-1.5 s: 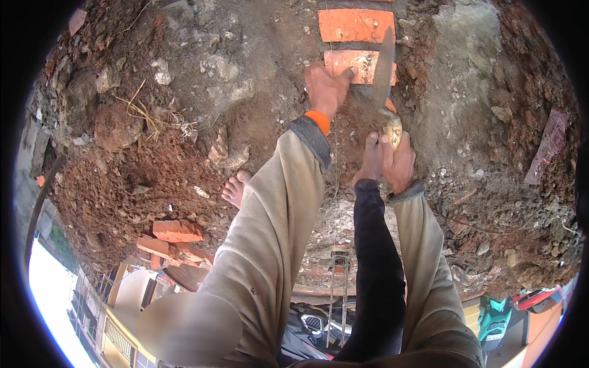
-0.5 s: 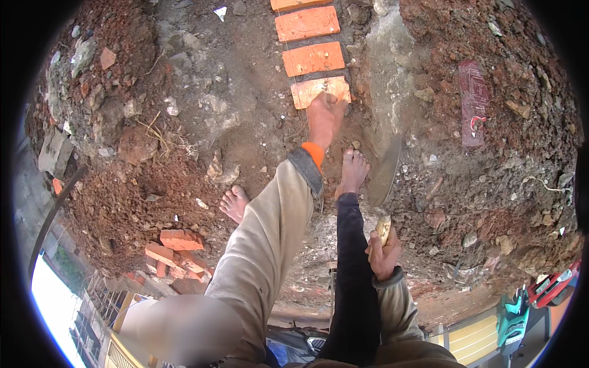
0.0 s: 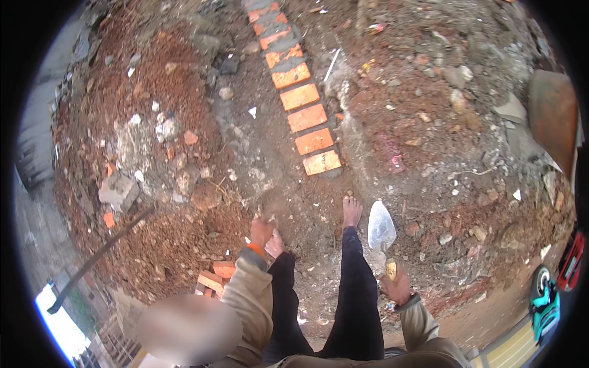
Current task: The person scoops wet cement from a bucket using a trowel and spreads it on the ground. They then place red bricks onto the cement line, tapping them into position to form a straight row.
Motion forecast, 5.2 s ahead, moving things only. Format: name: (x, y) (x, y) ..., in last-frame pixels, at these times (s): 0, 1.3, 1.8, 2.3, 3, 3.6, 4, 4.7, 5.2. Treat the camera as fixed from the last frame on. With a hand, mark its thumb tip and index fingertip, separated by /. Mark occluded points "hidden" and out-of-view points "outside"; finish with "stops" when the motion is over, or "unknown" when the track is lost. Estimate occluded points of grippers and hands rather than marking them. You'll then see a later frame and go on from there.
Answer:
metal trowel with wooden handle: (383, 236) (486, 228) (334, 263) (302, 248) (299, 211) (308, 97) (300, 94) (309, 95) (311, 101)
orange cement bucket: hidden (474, 283) (291, 284) (255, 241) (242, 224) (230, 233) (241, 246) (247, 247) (253, 251)
left hand: (275, 220)/(270, 217) (471, 277)/(473, 270) (285, 316)/(264, 319) (241, 265)/(231, 261) (232, 248)/(222, 250) (207, 272)/(201, 262) (215, 286)/(205, 270) (220, 288)/(209, 270) (225, 290)/(218, 281)
right hand: (383, 274)/(389, 269) (467, 285)/(480, 264) (344, 288)/(344, 277) (329, 283)/(328, 266) (333, 253)/(324, 231) (312, 124)/(321, 112) (323, 113)/(321, 103) (326, 112)/(332, 104) (314, 113)/(319, 115)

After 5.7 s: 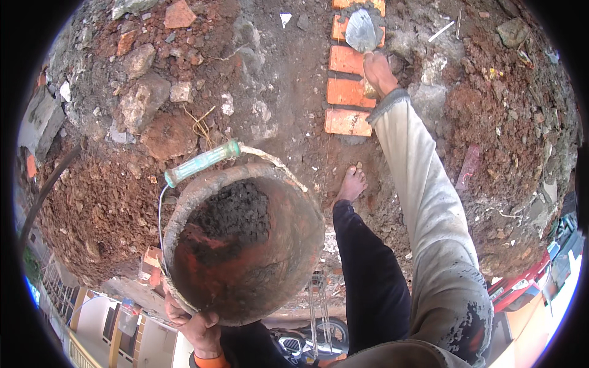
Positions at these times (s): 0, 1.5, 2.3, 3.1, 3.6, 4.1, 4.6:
metal trowel with wooden handle: (363, 39) (358, 41) (351, 41) (362, 34) (362, 56) (371, 51) (364, 78)
left hand: (211, 317)/(190, 296) (206, 318)/(187, 299) (201, 318)/(179, 296) (202, 321)/(178, 295) (206, 321)/(180, 288) (204, 321)/(180, 297) (206, 320)/(183, 293)
right hand: (366, 49)/(366, 55) (368, 54)/(366, 63) (363, 50)/(366, 59) (375, 46)/(368, 54) (372, 73)/(378, 78) (372, 84)/(381, 78) (375, 111)/(382, 107)

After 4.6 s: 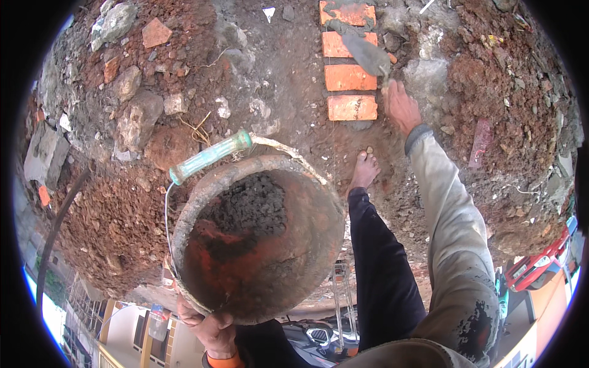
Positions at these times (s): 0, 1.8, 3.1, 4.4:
metal trowel with wooden handle: (370, 58) (323, 201) (387, 52) (369, 49)
orange cement bucket: (257, 239) (261, 233) (242, 209) (253, 215)
left hand: (223, 318)/(199, 293) (271, 289)/(259, 300) (204, 300)/(186, 282) (217, 311)/(198, 293)
right hand: (385, 91)/(392, 87) (338, 228)/(342, 213) (389, 83)/(389, 84) (378, 67)/(378, 82)

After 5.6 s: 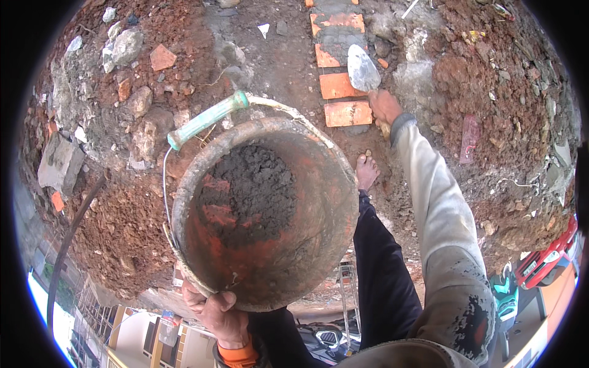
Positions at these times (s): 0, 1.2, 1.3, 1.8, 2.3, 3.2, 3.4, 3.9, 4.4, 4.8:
metal trowel with wooden handle: (365, 74) (376, 63) (378, 77) (373, 67) (364, 66) (316, 226) (295, 242) (377, 173) (372, 96) (351, 91)
orange cement bucket: (264, 213) (263, 208) (267, 209) (272, 219) (282, 218) (278, 226) (281, 240) (228, 229) (236, 230) (237, 227)
left hand: (224, 298)/(206, 281) (221, 299)/(202, 275) (224, 298)/(204, 279) (237, 303)/(218, 280) (242, 301)/(223, 286) (277, 286)/(262, 296) (252, 301)/(236, 304) (202, 290)/(192, 281) (204, 306)/(189, 289) (206, 307)/(186, 285)
right hand: (370, 90)/(374, 100) (369, 93)/(377, 86) (367, 102)/(378, 96) (370, 105)/(379, 96) (367, 110)/(369, 94) (335, 244)/(333, 227) (331, 275)/(319, 254) (426, 240)/(409, 205) (389, 125)/(387, 119) (364, 112)/(374, 112)

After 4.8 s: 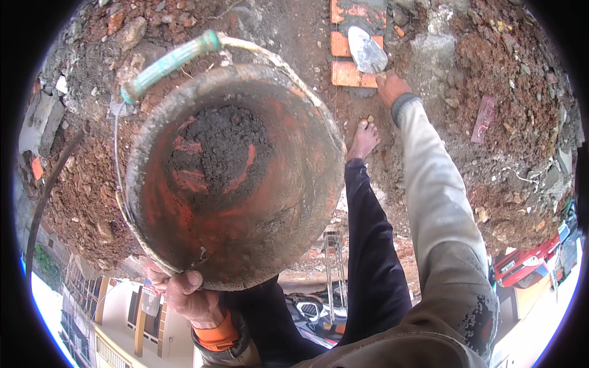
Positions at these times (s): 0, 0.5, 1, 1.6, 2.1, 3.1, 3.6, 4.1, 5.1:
metal trowel with wooden handle: (369, 53) (380, 38) (382, 56) (377, 59) (374, 42) (365, 52) (397, 65) (400, 76) (345, 86)
orange cement bucket: (236, 176) (250, 174) (261, 168) (261, 171) (260, 173) (269, 178) (266, 176) (276, 170) (360, 222)
left hand: (190, 278)/(166, 248) (201, 277)/(178, 250) (205, 277)/(179, 241) (206, 282)/(175, 249) (205, 279)/(179, 250) (212, 279)/(191, 257) (213, 277)/(190, 247) (228, 239)/(210, 223) (234, 315)/(213, 314)
right hand: (380, 76)/(389, 79) (387, 60)/(391, 67) (390, 86)/(401, 85) (377, 79)/(381, 84) (373, 64)/(374, 75) (364, 78)/(373, 82) (388, 98)/(399, 95) (397, 131)/(410, 116) (380, 195)/(387, 157)

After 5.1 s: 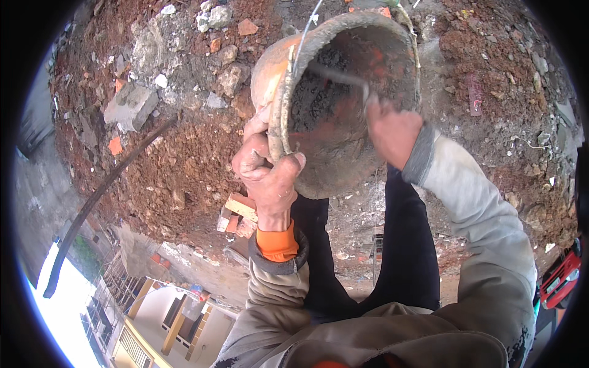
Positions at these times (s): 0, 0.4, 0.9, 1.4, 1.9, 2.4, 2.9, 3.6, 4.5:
metal trowel with wooden handle: (345, 79) (350, 122) (360, 141) (341, 158) (402, 74) (405, 100) (387, 96) (398, 93) (396, 78)
orange cement bucket: (336, 101) (341, 100) (362, 113) (324, 130) (285, 145) (300, 141) (295, 151) (298, 146) (298, 145)
left hand: (290, 156)/(281, 154) (309, 156)/(295, 160) (330, 203)/(313, 201) (290, 179)/(284, 173) (262, 190)/(241, 169) (267, 201)/(251, 184) (260, 208)/(240, 188) (259, 216)/(243, 184) (258, 209)/(240, 185)
right hand: (379, 137)/(377, 113) (392, 151)/(390, 129) (380, 177)/(383, 176) (388, 195)/(373, 183) (427, 101)/(428, 89) (404, 124)/(404, 123) (391, 115)/(399, 117) (412, 118)/(417, 111) (401, 94)/(401, 102)

